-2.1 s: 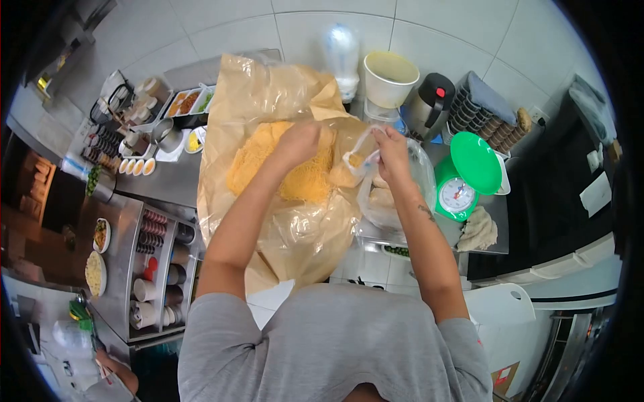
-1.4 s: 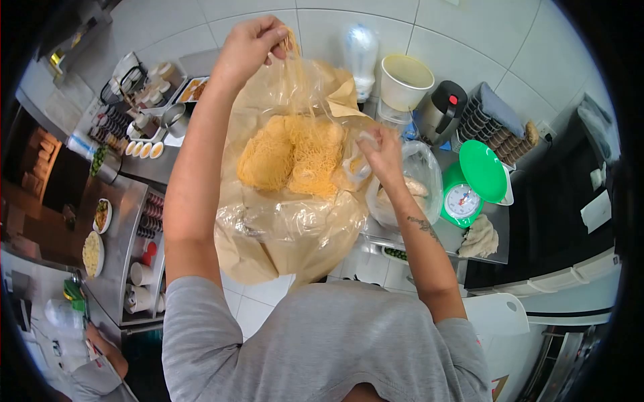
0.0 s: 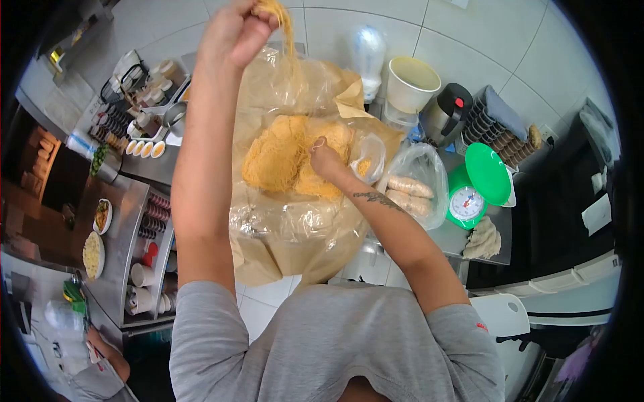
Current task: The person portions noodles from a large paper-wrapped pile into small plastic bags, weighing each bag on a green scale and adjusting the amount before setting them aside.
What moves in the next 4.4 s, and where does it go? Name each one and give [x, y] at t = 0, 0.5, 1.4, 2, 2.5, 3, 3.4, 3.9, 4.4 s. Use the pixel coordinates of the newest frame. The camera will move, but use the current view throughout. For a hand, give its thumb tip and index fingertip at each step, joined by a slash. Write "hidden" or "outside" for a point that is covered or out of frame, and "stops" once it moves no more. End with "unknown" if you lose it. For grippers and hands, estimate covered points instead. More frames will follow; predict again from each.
small clear plastic bag: [366, 164] [365, 166] [361, 158] [299, 239] [260, 304] [149, 211] [101, 192] [96, 207] [97, 202]
handful of yellow noodles: [280, 20] [371, 103] hidden hidden hidden hidden hidden hidden hidden
left hand: outside [369, 92]/[377, 93] [364, 141]/[366, 143] [304, 239]/[304, 234] [256, 297]/[253, 293] [127, 242]/[126, 235] [81, 205]/[83, 200] [75, 191]/[77, 177] [78, 183]/[80, 176]
right hand: [310, 151]/[316, 145] [386, 147]/[388, 143] [371, 112]/[366, 114] [293, 161]/[296, 158] [265, 248]/[263, 237] [174, 238]/[171, 231] [116, 186]/[119, 182] [96, 184]/[101, 179] [99, 188]/[105, 183]

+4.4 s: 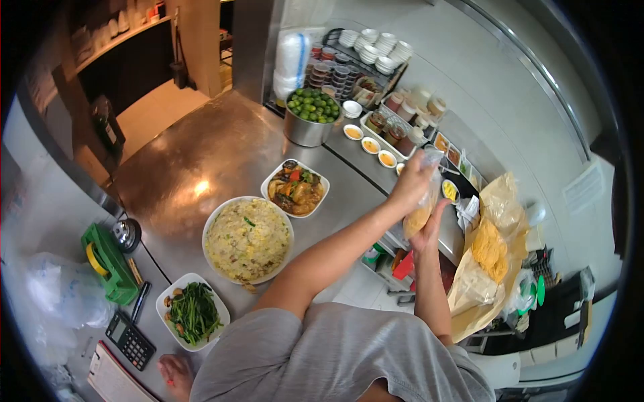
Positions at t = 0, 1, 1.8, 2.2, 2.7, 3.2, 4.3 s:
small clear plastic bag: [422, 206] [472, 273] [545, 302] [548, 288] stops
handful of yellow noodles: hidden hidden hidden hidden [513, 260] [529, 263] [523, 258]
left hand: [434, 165]/[434, 158] [508, 264]/[511, 254] [507, 286]/[505, 284] [511, 267]/[512, 264] [511, 268]/[511, 265] [534, 257]/[533, 254] [519, 262]/[518, 259]
right hand: [448, 201]/[421, 186] [487, 282]/[489, 260] [554, 300]/[552, 299] [552, 291]/[553, 288] [567, 310]/[567, 302] [570, 310]/[570, 305] [532, 251]/[532, 251]

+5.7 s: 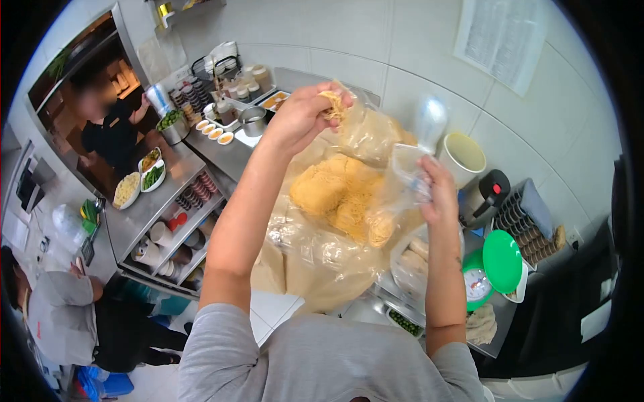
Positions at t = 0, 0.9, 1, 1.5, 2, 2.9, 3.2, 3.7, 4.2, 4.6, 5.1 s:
small clear plastic bag: [393, 197] [367, 186] [365, 182] [373, 190] [369, 191] [373, 188] [371, 192] [372, 188] [358, 173] [263, 189] [232, 242]
left hand: [336, 100]/[345, 98] [373, 170]/[368, 169] [370, 178]/[366, 177] [382, 162]/[382, 157] [391, 173]/[390, 168] [383, 163]/[380, 152] [384, 170]/[377, 161] [389, 165]/[378, 159] [364, 138]/[353, 138] [270, 204]/[260, 199] [214, 237]/[216, 230]
right hand: [428, 158]/[424, 159] [375, 143]/[371, 145] [376, 142]/[373, 144] [382, 148]/[380, 147] [381, 145]/[379, 142] [389, 143]/[388, 142] [397, 164]/[391, 154] [379, 180]/[376, 166] [345, 148]/[348, 143] [271, 171]/[263, 175] [252, 235]/[249, 204]

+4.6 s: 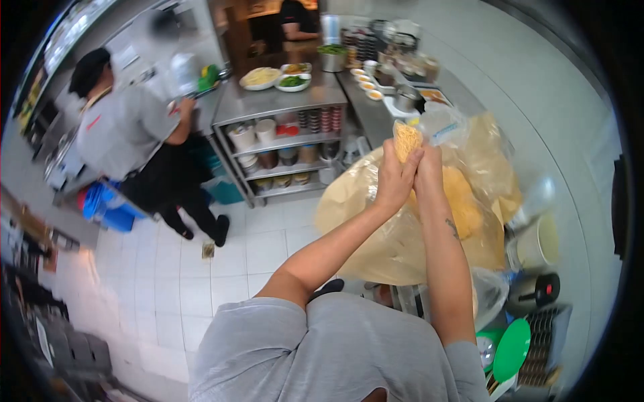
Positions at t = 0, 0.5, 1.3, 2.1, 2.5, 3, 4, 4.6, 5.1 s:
small clear plastic bag: [411, 140] [369, 154] [490, 193] [487, 261] [480, 302] [476, 303] [487, 289] stops
small clear plastic bag: hidden hidden hidden hidden hidden hidden [543, 192] [551, 164] [529, 245]
left hand: [415, 151]/[406, 144] [361, 139]/[359, 139] [475, 200]/[478, 187] [467, 264]/[490, 249] [482, 300]/[488, 294] [482, 295]/[484, 296] [548, 172]/[548, 170] [568, 101]/[568, 110] [473, 215]/[481, 207]
right hand: [421, 133]/[412, 133] [413, 149]/[420, 130] [485, 195]/[483, 187] [492, 255]/[498, 258] [502, 293]/[511, 285] [511, 289]/[513, 284] [498, 226]/[512, 213] [516, 225]/[534, 230] [539, 270]/[543, 262]

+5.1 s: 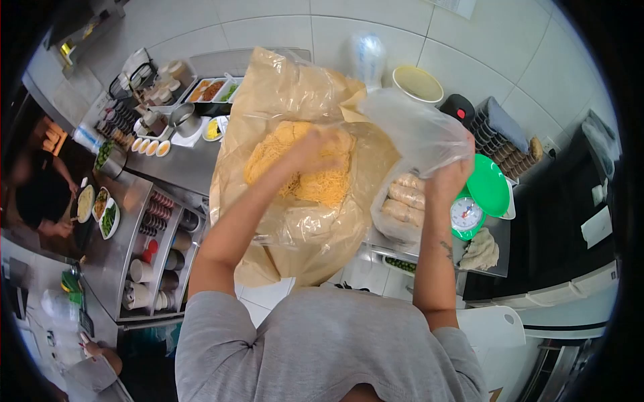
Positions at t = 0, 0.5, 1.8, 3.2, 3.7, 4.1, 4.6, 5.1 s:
small clear plastic bag: [418, 129] [405, 199] [353, 157] [339, 160] [323, 138] [327, 153] [332, 149] [362, 145]
handful of yellow noodles: hidden hidden hidden [289, 142] [271, 118] [321, 153] [328, 152] hidden
left hand: [336, 154]/[334, 138] [310, 158]/[317, 147] [327, 163]/[329, 160] [290, 142]/[290, 127] [273, 127]/[269, 107] [319, 155]/[321, 146] [326, 163]/[312, 142] [341, 114]/[345, 112]
right hand: [451, 138]/[448, 128] [425, 168]/[416, 165] [376, 156]/[374, 154] [350, 139]/[350, 144] [330, 123]/[332, 126] [322, 140]/[319, 137] [340, 120]/[336, 124] [380, 105]/[372, 108]

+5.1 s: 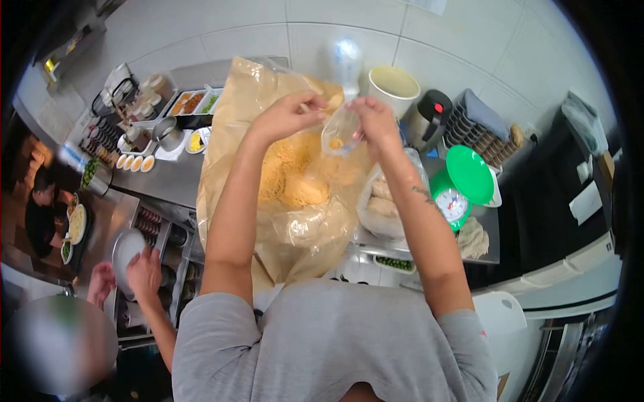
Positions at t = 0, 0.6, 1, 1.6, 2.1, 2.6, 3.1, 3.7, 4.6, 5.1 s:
small clear plastic bag: [343, 146] [477, 171] stops
handful of yellow noodles: hidden hidden [303, 138] [289, 81] [303, 112] [299, 43] [314, 121] [311, 40] [456, 131] [491, 169]
left hand: [320, 116]/[324, 115] [299, 130]/[297, 129] [308, 145]/[307, 141] [285, 71]/[288, 74] [299, 104]/[295, 103] [295, 32]/[300, 40] [314, 134]/[317, 136] [310, 25]/[322, 32] unknown
right hand: [357, 105]/[350, 109] [498, 148]/[491, 147] [504, 168]/[506, 150] [432, 137]/[425, 130] [319, 133]/[320, 114] [314, 160]/[313, 154] [315, 119]/[310, 118] [306, 162]/[307, 160] unknown

